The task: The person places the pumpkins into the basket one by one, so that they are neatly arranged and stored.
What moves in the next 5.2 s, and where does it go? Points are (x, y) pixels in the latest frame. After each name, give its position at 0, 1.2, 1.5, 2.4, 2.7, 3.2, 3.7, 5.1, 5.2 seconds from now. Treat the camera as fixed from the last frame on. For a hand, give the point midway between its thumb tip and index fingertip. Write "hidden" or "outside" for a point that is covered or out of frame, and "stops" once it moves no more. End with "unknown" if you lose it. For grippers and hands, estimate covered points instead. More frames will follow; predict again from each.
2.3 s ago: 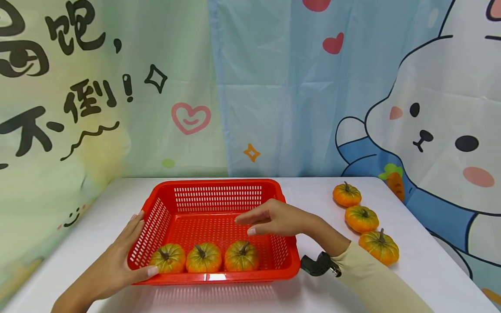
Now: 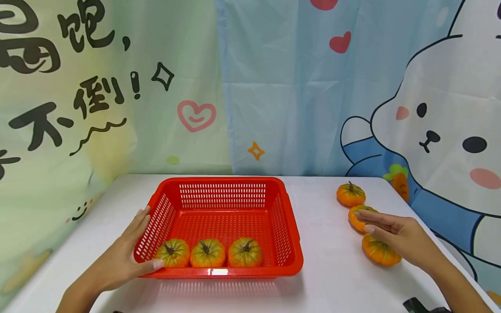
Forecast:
small orange pumpkin: (380, 250) (380, 250) (382, 249) (381, 252) (380, 250) (361, 244) (347, 235) (289, 204) (285, 204)
right hand: (363, 217) (387, 233) (386, 233) (384, 237) (383, 236) (366, 230) (350, 221) (293, 192) (289, 193)

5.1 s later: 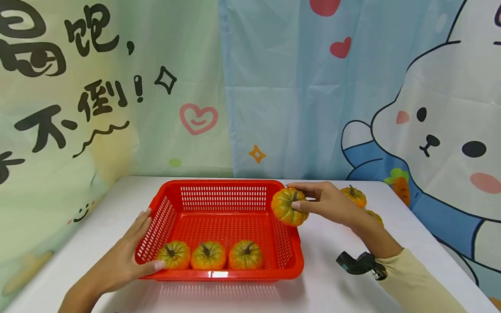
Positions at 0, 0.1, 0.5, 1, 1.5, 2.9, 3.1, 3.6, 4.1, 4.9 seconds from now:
small orange pumpkin: (290, 207) (286, 207) (272, 202) (248, 201) (226, 202) (184, 215) (185, 217) (188, 225) (187, 228) (182, 228)
right hand: (294, 195) (290, 196) (278, 192) (254, 191) (231, 190) (190, 204) (192, 210) (200, 219) stops

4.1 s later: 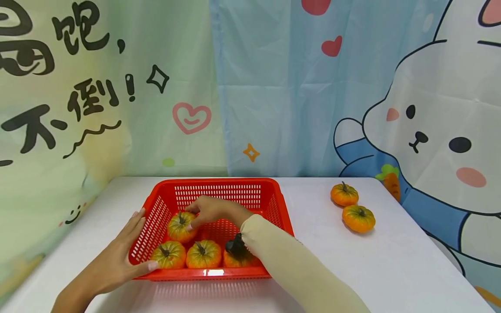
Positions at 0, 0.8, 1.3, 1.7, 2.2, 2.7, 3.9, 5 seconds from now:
right hand: (195, 218) (196, 216) (196, 203) (210, 205) (227, 201) (251, 193) (309, 194) (362, 185)

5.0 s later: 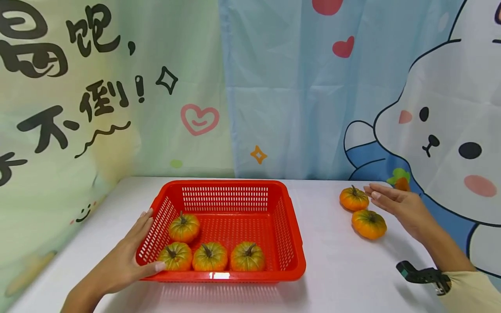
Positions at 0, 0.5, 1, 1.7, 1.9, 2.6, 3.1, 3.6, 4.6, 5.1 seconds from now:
small orange pumpkin: (369, 224) (369, 224) (367, 224) (366, 223) (367, 222) (359, 210) (344, 204) (323, 193) (274, 185) (253, 188)
right hand: (372, 189) (378, 201) (375, 209) (373, 211) (374, 209) (366, 200) (349, 192) (329, 184) (281, 174) (258, 178)

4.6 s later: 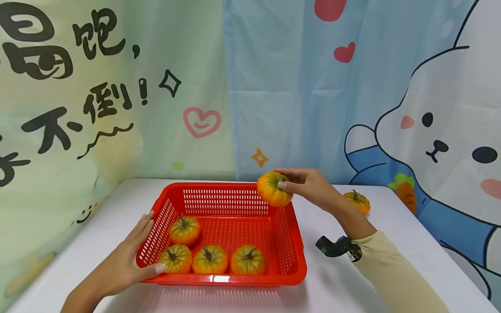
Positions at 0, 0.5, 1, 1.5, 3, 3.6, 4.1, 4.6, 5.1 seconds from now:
small orange pumpkin: (275, 189) (253, 191) (235, 197) (221, 208) (216, 233) stops
right hand: (282, 178) (259, 181) (240, 188) (225, 199) (221, 223) (224, 226) (224, 214) (239, 192) (265, 187)

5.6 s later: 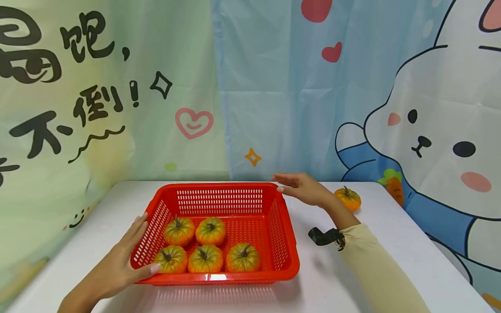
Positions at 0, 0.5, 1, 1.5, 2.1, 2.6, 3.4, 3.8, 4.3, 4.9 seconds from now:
small orange pumpkin: (348, 200) (348, 200) (348, 200) (348, 200) (348, 200) (345, 200) (341, 201) (334, 197) (319, 191) (302, 184)
right hand: (280, 181) (301, 174) (328, 165) (358, 171) (359, 190) (353, 189) (348, 190) (340, 186) (325, 181) (308, 174)

